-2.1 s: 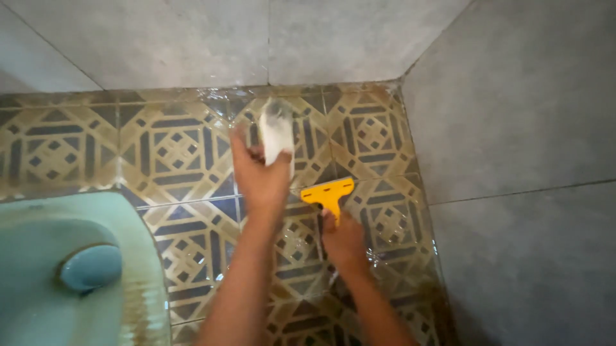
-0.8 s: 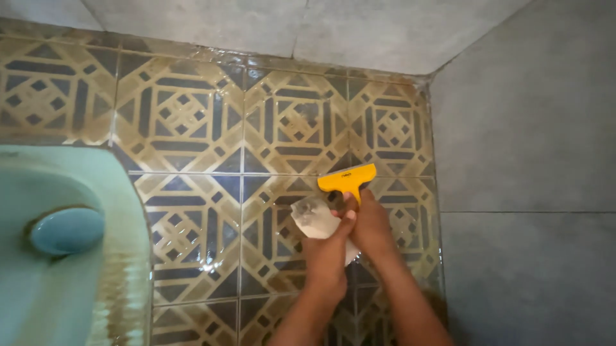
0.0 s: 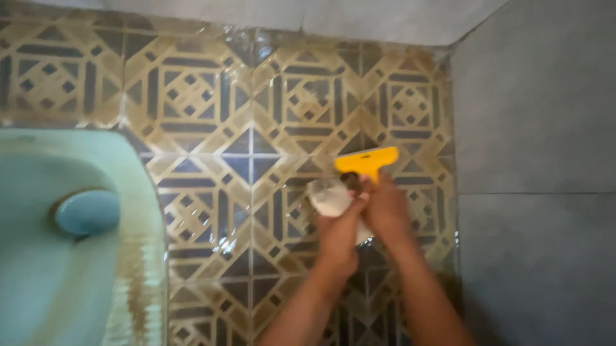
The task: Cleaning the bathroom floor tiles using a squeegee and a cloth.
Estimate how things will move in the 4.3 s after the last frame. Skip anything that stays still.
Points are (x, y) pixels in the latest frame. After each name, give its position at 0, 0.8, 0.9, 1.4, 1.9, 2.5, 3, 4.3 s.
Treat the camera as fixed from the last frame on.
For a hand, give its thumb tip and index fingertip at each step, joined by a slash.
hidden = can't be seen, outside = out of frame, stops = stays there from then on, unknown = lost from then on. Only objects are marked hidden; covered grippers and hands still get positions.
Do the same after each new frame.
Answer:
yellow scraper squeegee: (369, 166) (356, 169) (324, 165) (362, 167) (352, 164) (364, 167) (359, 169) (357, 166)
dirty white folded cloth: (332, 200) (321, 202) (290, 199) (326, 199) (321, 200) (328, 201) (323, 207) (324, 200)
left hand: (358, 201)/(349, 194) (341, 202)/(334, 194) (325, 201)/(325, 196) (350, 201)/(340, 193) (351, 197)/(345, 188) (359, 197)/(352, 191) (356, 198)/(347, 191) (355, 189)/(346, 183)
right hand: (358, 178)/(363, 183) (341, 181)/(349, 182) (325, 181)/(332, 178) (350, 180)/(364, 183) (352, 176)/(365, 179) (358, 177)/(367, 184) (353, 183)/(365, 187) (351, 179)/(363, 182)

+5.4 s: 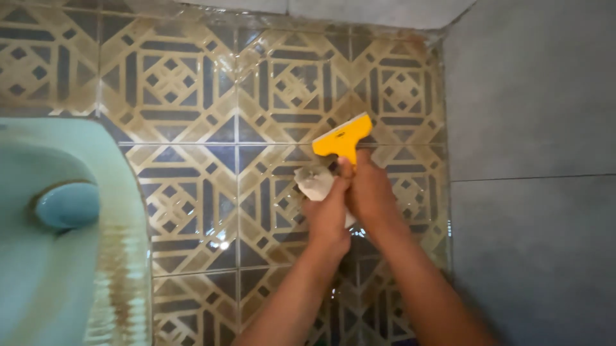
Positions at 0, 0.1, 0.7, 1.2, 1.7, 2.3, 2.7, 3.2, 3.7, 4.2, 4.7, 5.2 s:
yellow scraper squeegee: (345, 143) (354, 139) (354, 140) (354, 141) (342, 140) (350, 140) (348, 142) (371, 144) (403, 144) (385, 127) stops
dirty white folded cloth: (317, 185) (321, 181) (321, 181) (320, 180) (313, 185) (320, 183) (315, 185) (323, 186) (312, 210) (316, 206) (337, 207) (355, 213)
left hand: (347, 170)/(344, 171) (352, 166)/(348, 167) (349, 171)/(345, 172) (347, 166)/(341, 166) (346, 165)/(345, 164) (352, 168)/(347, 165) (344, 173)/(334, 170) (352, 181)/(347, 177) (335, 210)/(329, 199) (339, 207)/(334, 196) (361, 209)/(356, 199) (381, 221)/(377, 209)
right hand: (343, 162)/(357, 160) (346, 157)/(360, 157) (345, 160)/(358, 161) (343, 158)/(355, 157) (343, 157)/(358, 156) (351, 156)/(363, 156) (342, 161)/(354, 161) (353, 160)/(358, 166) (397, 159)/(412, 155) (386, 144)/(400, 128) (386, 142)/(395, 123) (385, 142)/(395, 125)

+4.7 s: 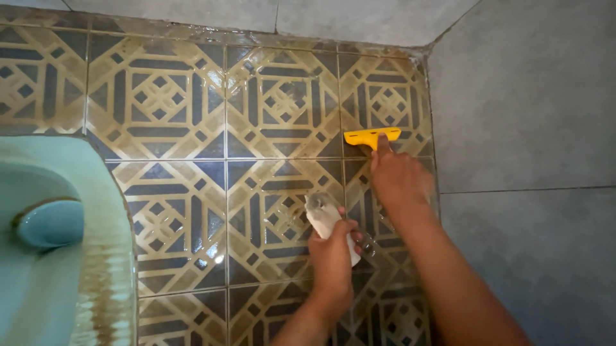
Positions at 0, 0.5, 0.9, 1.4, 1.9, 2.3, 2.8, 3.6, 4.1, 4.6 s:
dirty white folded cloth: (325, 219) (345, 225) (341, 228) (350, 224) (363, 226) (362, 227) (371, 227) (367, 224) (360, 229) (355, 228)
left hand: (349, 222)/(345, 211) (370, 233)/(366, 221) (367, 238)/(363, 224) (375, 234)/(372, 222) (385, 237)/(386, 229) (385, 240)/(384, 228) (389, 241)/(392, 237) (389, 234)/(389, 230) (386, 240)/(385, 233) (377, 238)/(377, 230)

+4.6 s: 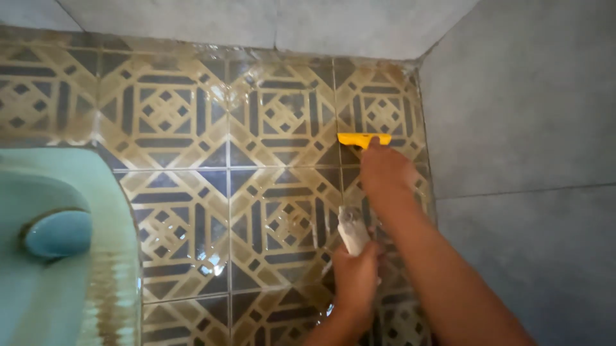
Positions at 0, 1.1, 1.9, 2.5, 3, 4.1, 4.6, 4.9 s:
yellow scraper squeegee: (366, 141) (409, 185) (349, 222) (339, 218) (340, 216) (317, 225) (314, 209) (320, 197)
dirty white folded cloth: (353, 232) (304, 241) (206, 222) (229, 218) (221, 216) stops
left hand: (375, 241)/(374, 233) (327, 240)/(322, 231) (230, 223)/(223, 219) (251, 223)/(247, 215) (244, 223)/(240, 213) (250, 225)/(246, 211) (240, 224)/(238, 210) (243, 223)/(240, 209)
right hand: (367, 152)/(378, 144) (421, 207)/(405, 210) (350, 238)/(360, 236) (338, 236)/(349, 237) (340, 233)/(350, 235) (321, 245)/(333, 239) (317, 229)/(330, 227) (319, 213)/(331, 211)

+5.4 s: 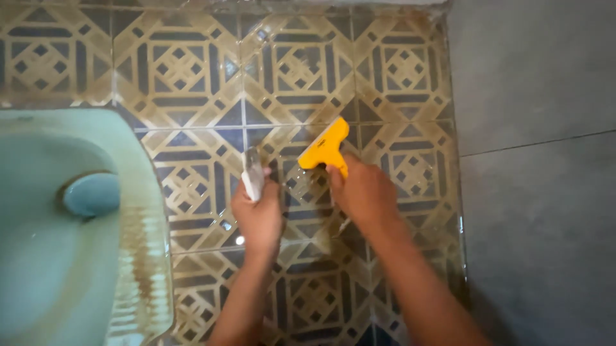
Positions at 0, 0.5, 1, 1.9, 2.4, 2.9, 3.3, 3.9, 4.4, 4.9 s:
yellow scraper squeegee: (328, 152) (326, 148) (311, 146) (329, 148) (381, 149) (365, 151) stops
dirty white folded cloth: (252, 175) (250, 170) (252, 170) (249, 169) (270, 175) (278, 173) (279, 174) (282, 171) (275, 174) (276, 170)
left hand: (269, 183)/(268, 171) (270, 178)/(269, 167) (272, 175)/(269, 165) (268, 171)/(268, 165) (292, 182)/(289, 172) (298, 181)/(297, 172) (300, 181)/(299, 175) (300, 176)/(301, 169) (295, 181)/(294, 172) (294, 174)/(295, 173)
right hand: (329, 167)/(343, 167) (327, 165)/(340, 163) (315, 164)/(328, 160) (330, 164)/(345, 154) (383, 163)/(392, 165) (363, 165)/(377, 169) (361, 166)/(376, 161) (363, 168)/(379, 165) (359, 165)/(373, 165) (362, 166)/(377, 159)

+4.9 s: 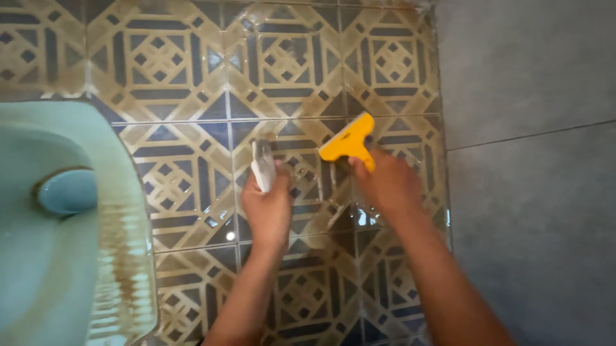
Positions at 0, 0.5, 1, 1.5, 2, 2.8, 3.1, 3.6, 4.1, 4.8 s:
yellow scraper squeegee: (351, 144) (316, 129) (311, 125) (314, 127) (308, 124) (316, 128) (319, 123) (300, 124) (286, 142) (291, 129)
dirty white folded cloth: (263, 165) (241, 168) (251, 160) (256, 161) (246, 159) (232, 158) (235, 156) (235, 160) (223, 162) (224, 159)
left hand: (281, 169)/(283, 168) (262, 176)/(260, 163) (273, 170)/(269, 157) (279, 171)/(276, 157) (269, 169)/(266, 157) (256, 164)/(253, 152) (258, 162)/(256, 151) (260, 168)/(258, 154) (249, 160)/(248, 160) (250, 162)/(246, 155)
right hand: (351, 161)/(367, 154) (317, 144)/(334, 141) (312, 143)/(332, 144) (317, 144)/(336, 146) (311, 142)/(330, 137) (319, 147)/(339, 145) (321, 141)/(341, 139) (305, 143)/(320, 137) (293, 160)/(310, 150) (297, 146)/(315, 143)

